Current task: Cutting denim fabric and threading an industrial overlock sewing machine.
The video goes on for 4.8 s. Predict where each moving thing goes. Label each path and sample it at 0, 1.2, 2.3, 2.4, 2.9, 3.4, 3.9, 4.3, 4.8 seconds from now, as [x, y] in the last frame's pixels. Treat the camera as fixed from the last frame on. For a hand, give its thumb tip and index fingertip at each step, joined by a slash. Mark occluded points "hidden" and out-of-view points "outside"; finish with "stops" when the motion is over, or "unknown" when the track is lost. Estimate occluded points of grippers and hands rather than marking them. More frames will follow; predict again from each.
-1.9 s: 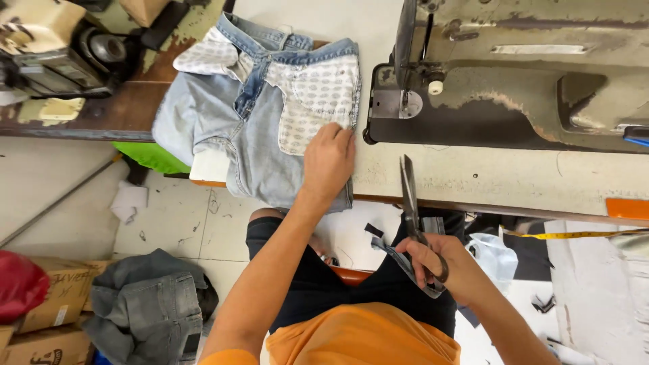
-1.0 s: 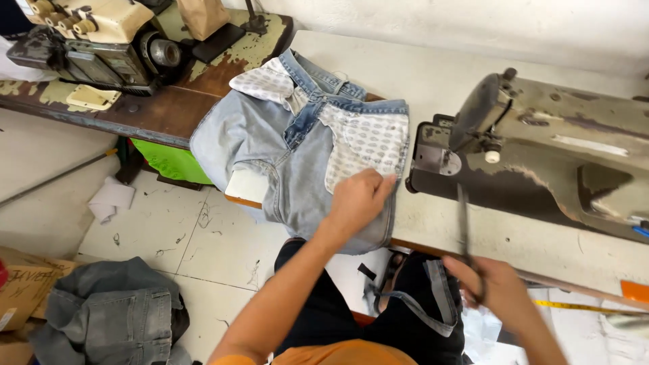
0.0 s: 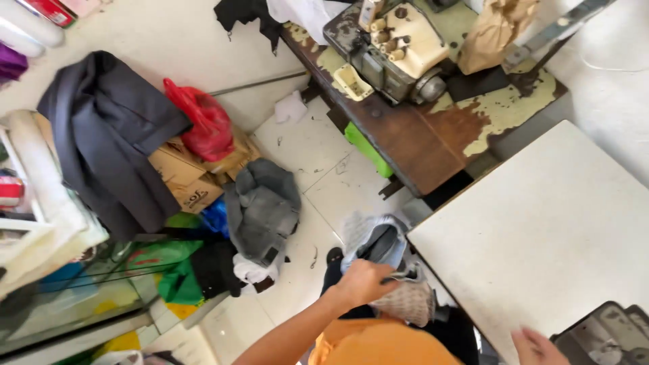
light blue inside-out jeans: [385, 266] [289, 81] outside outside outside outside outside outside outside
left hand: [401, 281]/[390, 277] [288, 96]/[286, 90] outside outside [351, 18]/[362, 8] [366, 12]/outside [376, 4]/outside stops

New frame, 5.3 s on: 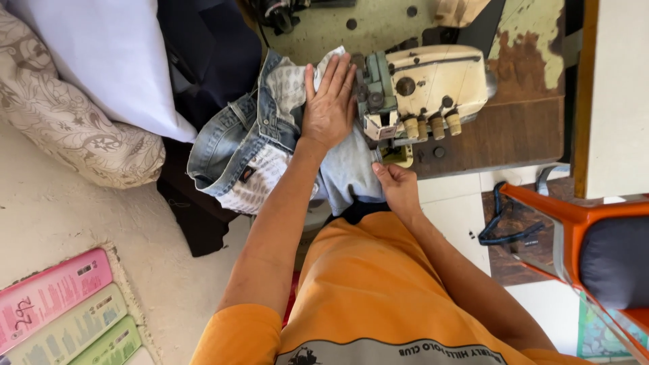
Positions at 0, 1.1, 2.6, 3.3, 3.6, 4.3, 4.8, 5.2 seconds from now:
light blue inside-out jeans: [284, 137] [251, 152] [275, 155] [282, 162] [279, 162] [281, 158] stops
left hand: [355, 97]/[353, 66] [138, 166]/[138, 161] [293, 178]/[293, 178] [299, 199]/[307, 215] [328, 209]/[319, 221] [316, 191]/[310, 216] [308, 174]/[305, 197] [314, 170]/[304, 190]
right hand: [375, 166]/[395, 187] [375, 185]/[374, 192] [373, 196]/[371, 209] [374, 204]/[372, 216] [369, 213]/[367, 227] [375, 204]/[375, 219] [375, 198]/[372, 211] [368, 195]/[368, 210]

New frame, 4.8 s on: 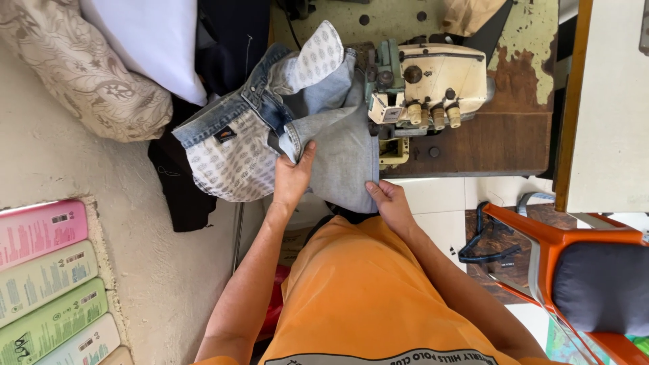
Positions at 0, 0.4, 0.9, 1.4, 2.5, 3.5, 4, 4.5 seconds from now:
left hand: [311, 148]/[306, 170] [317, 144]/[305, 164] [316, 170]/[315, 179] [338, 194]/[326, 202] [337, 157]/[328, 168] [343, 172]/[325, 170] [336, 184]/[332, 182] [342, 168]/[323, 169]
right hand: [372, 185]/[368, 197] [367, 178]/[365, 192] [365, 195]/[362, 198] [365, 205]/[364, 211] [371, 189]/[372, 200] [372, 176]/[372, 187] [371, 182]/[365, 189] [370, 182]/[363, 186]

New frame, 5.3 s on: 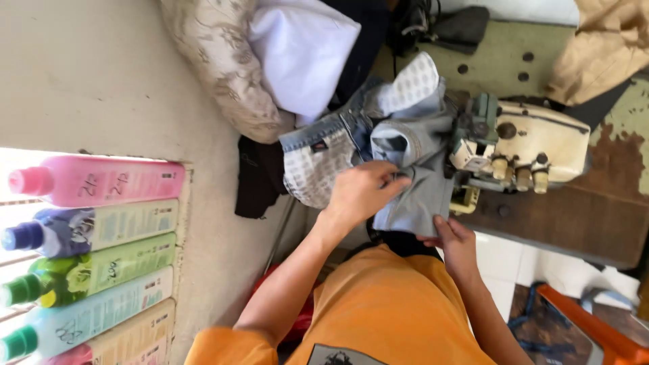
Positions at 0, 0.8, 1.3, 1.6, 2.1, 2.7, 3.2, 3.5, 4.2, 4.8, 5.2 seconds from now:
light blue inside-out jeans: [375, 147] [370, 148] [364, 159] [364, 159] [364, 159] [373, 147] [374, 148] [376, 147] [377, 136] [384, 124] [382, 119]
beige floral fabric: [225, 61] outside [212, 1] outside outside [228, 54] stops
folded white fabric: [302, 56] [302, 56] [279, 60] [216, 16] outside [286, 48] stops
dark navy fabric: [365, 46] [365, 46] [365, 46] outside [334, 58] stops
left hand: [398, 183]/[389, 173] [281, 49]/[184, 6] [241, 63]/[191, 41] [175, 25]/[147, 10] outside [428, 222]/[424, 209] [393, 195]/[389, 181] [446, 216]/[450, 202] [442, 193]/[447, 155] [445, 172]/[452, 128] [447, 149]/[454, 119]
right hand: [437, 220]/[431, 222] [434, 223]/[438, 228] [266, 51]/outside outside outside [443, 212]/[437, 218] [437, 218]/[432, 220] [440, 219]/[432, 221] [443, 197]/[438, 205] [457, 206]/[447, 210] [456, 213]/[448, 214]

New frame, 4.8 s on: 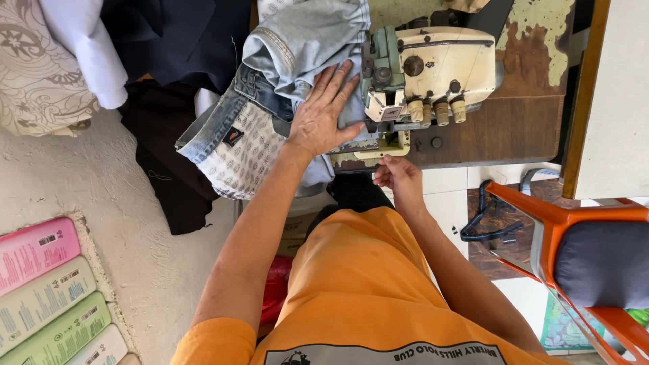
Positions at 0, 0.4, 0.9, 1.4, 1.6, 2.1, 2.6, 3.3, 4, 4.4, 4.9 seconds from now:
light blue inside-out jeans: [279, 91] [275, 86] [276, 89] [269, 94] [269, 91] [259, 173] [277, 178] outside outside stops
left hand: [364, 125]/[356, 74] [357, 99]/[354, 63] [351, 75]/[342, 77] [328, 95]/[322, 96] [305, 104]/[300, 105] [213, 321]/[221, 317] [268, 295]/[270, 288] [487, 283]/[491, 235] [383, 221]/[374, 209] [401, 198]/[398, 186] [370, 159]/[366, 151]
right hand: [386, 157]/[378, 163] [387, 163]/[380, 166] [375, 166]/[371, 164] [343, 151]/[341, 133] [328, 196]/[331, 183] [330, 92]/[296, 90] [304, 156]/[294, 143] [607, 304]/[621, 301] [560, 107]/[559, 83] [501, 59]/[485, 71] [495, 82]/[490, 57]

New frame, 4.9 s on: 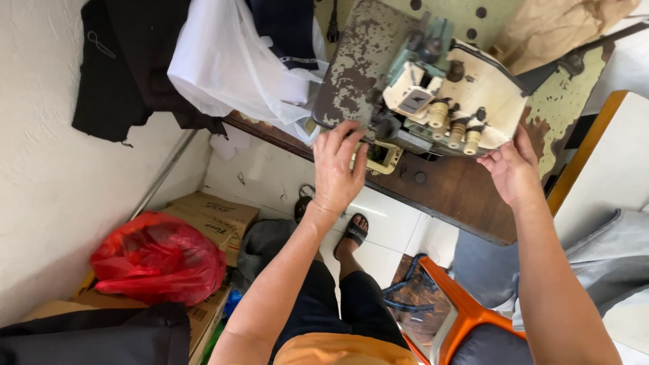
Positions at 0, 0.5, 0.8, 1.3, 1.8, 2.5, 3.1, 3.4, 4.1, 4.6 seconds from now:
overlock machine front cover: [409, 140] [409, 140] [409, 140] [413, 143] [399, 166] [395, 162] stops
chipped overlock cloth plate: [360, 66] [360, 66] [360, 66] [360, 66] [360, 66] [360, 66] [352, 35] [342, 36] stops
left hand: [364, 144]/[364, 132] [362, 135]/[357, 123] [396, 132]/[369, 97] [392, 167]/[395, 151] [397, 196]/[395, 194] [357, 194]/[362, 186] [285, 39]/[272, 22] [284, 44]/[274, 24] [333, 136]/[332, 119] [368, 124]/[360, 118]
right hand: [502, 141]/[504, 119] [490, 149]/[506, 118] [520, 141]/[522, 122] [534, 119]/[524, 115] [519, 122]/[492, 129] [520, 127]/[507, 117] [508, 127]/[507, 114] [498, 142]/[507, 115] [509, 125]/[504, 108] outside/[407, 20]

